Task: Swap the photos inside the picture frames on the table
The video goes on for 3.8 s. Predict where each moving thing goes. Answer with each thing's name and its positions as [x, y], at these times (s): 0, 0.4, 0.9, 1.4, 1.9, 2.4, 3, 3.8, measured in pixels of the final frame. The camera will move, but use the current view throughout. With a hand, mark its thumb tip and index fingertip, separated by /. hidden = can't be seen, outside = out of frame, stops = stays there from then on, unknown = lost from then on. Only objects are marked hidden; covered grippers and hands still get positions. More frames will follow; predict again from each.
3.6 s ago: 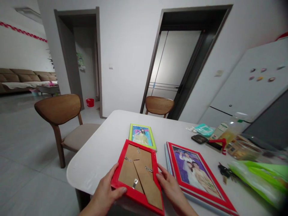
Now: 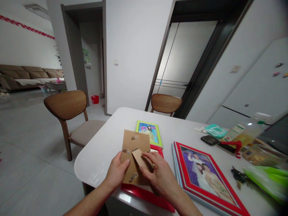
small red picture frame: [149, 175] [147, 170] stops
brown backing board of the red frame: [135, 158] [112, 158] [104, 154] stops
photo of couple in red dress and dark suit: hidden [146, 169] [148, 162] [122, 159] [124, 161] [126, 148] [151, 168] [147, 167]
left hand: [131, 160]/[129, 151] [106, 154]/[106, 151] [153, 188]/[155, 163] [110, 163]/[110, 152] [118, 182]/[126, 164] [123, 153]/[124, 145] [132, 189]/[138, 172] [133, 188]/[139, 180]
right hand: [146, 165]/[145, 154] [164, 172]/[164, 160] [162, 160]/[169, 149] [164, 169]/[164, 160] [138, 159]/[139, 153] [143, 153]/[141, 147] [161, 162]/[156, 152] [156, 159]/[158, 152]

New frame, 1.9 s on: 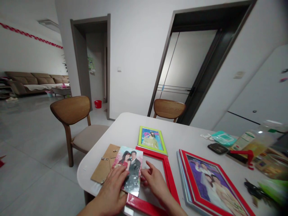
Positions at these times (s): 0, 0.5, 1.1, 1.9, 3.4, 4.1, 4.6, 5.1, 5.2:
brown backing board of the red frame: [107, 163] [107, 163] [107, 163] [107, 163] [154, 173] stops
photo of couple in red dress and dark suit: [128, 169] [130, 155] [156, 178] [152, 177] hidden hidden hidden hidden hidden
left hand: [122, 192]/[130, 173] [127, 161]/[128, 153] [137, 201]/[142, 182] [138, 199]/[144, 191] [149, 202]/[148, 188] outside/[144, 196] [147, 215]/[143, 200] stops
right hand: [142, 168]/[143, 161] [147, 162]/[146, 155] [167, 172]/[160, 161] [161, 168]/[163, 160] [164, 200]/[159, 185] [166, 185]/[164, 177] [155, 204]/[148, 197] [144, 169]/[140, 169] [141, 166]/[139, 169]

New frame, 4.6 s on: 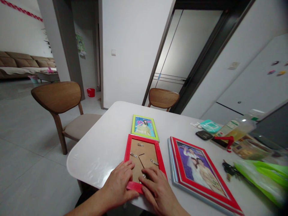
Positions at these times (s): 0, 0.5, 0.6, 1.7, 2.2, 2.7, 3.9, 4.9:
small red picture frame: [144, 164] [144, 164] [144, 164] [144, 164] [144, 165] [144, 165] [157, 156] [199, 162]
left hand: [137, 197]/[133, 183] [136, 196]/[133, 182] [136, 197]/[132, 182] [134, 198]/[132, 183] [132, 196]/[132, 183] [133, 198]/[131, 184] [162, 175]/[156, 174] [176, 175]/[178, 154]
right hand: [144, 187]/[138, 181] [135, 156]/[132, 156] [133, 153]/[131, 156] [146, 144]/[146, 147] [156, 160]/[156, 164] [157, 160]/[153, 162] [155, 169]/[144, 168] [220, 173]/[214, 166]

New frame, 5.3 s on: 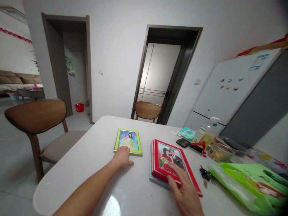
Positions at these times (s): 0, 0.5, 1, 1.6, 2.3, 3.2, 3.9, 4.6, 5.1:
lime green picture frame: [129, 142] [121, 192] [112, 177] [118, 181] [119, 182] [121, 183] [120, 187] [125, 182] [120, 179]
brown backing board of the green frame: hidden hidden [109, 176] [111, 180] [111, 180] [111, 180] [112, 177] [78, 177] [69, 178]
photo of woman in yellow dress: [129, 141] [122, 191] hidden hidden hidden hidden hidden [124, 180] [121, 171]
left hand: [136, 164]/[134, 151] outside [104, 199]/[101, 180] outside/[104, 208] outside/[105, 207] outside/[108, 198] [105, 201]/[104, 176] [71, 178]/[74, 168] [118, 201]/[120, 173]
right hand: [171, 176]/[169, 164] [144, 183]/[145, 171] [114, 190]/[116, 173] [115, 202]/[108, 202] [111, 171]/[109, 172] [120, 160]/[118, 158] [120, 180]/[119, 168] [139, 178]/[141, 165] [129, 172]/[138, 156]

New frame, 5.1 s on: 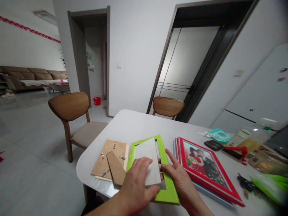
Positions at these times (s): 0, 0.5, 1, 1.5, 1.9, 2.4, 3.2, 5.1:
brown backing board of the green frame: [111, 160] [111, 160] [111, 160] [111, 160] [109, 160] [104, 164] [103, 164] [151, 159]
photo of woman in yellow dress: [147, 161] [130, 162] [133, 147] [154, 173] [151, 168] [148, 166] [147, 167] hidden
left hand: [152, 188]/[152, 163] [114, 174]/[117, 163] [132, 165]/[136, 150] [129, 181]/[129, 163] [123, 195]/[129, 177] [115, 195]/[119, 195] [113, 172]/[116, 175] [166, 186]/[163, 164]
right hand: [161, 163]/[166, 150] [166, 175]/[165, 167] [139, 154]/[136, 149] [164, 167]/[161, 156] [160, 163]/[160, 154] [157, 161]/[160, 153] [116, 199]/[117, 178] unknown

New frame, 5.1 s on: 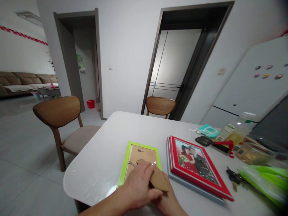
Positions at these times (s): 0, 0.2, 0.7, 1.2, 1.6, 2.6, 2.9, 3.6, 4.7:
lime green picture frame: [141, 168] [141, 168] [141, 171] [139, 168] [140, 171] [138, 173] [137, 173] [157, 167] [187, 159]
brown backing board of the green frame: [142, 163] [142, 167] [139, 170] [139, 170] [139, 170] [139, 170] [139, 170] [136, 165] hidden
photo of woman in yellow dress: hidden hidden hidden hidden hidden hidden hidden [160, 166] [187, 157]
left hand: [157, 191]/[155, 167] [141, 195]/[138, 169] [135, 200]/[132, 189] [135, 200]/[131, 189] [133, 199]/[131, 188] [131, 200]/[129, 190] [130, 199]/[130, 188] [160, 209]/[149, 181] [166, 179]/[167, 156]

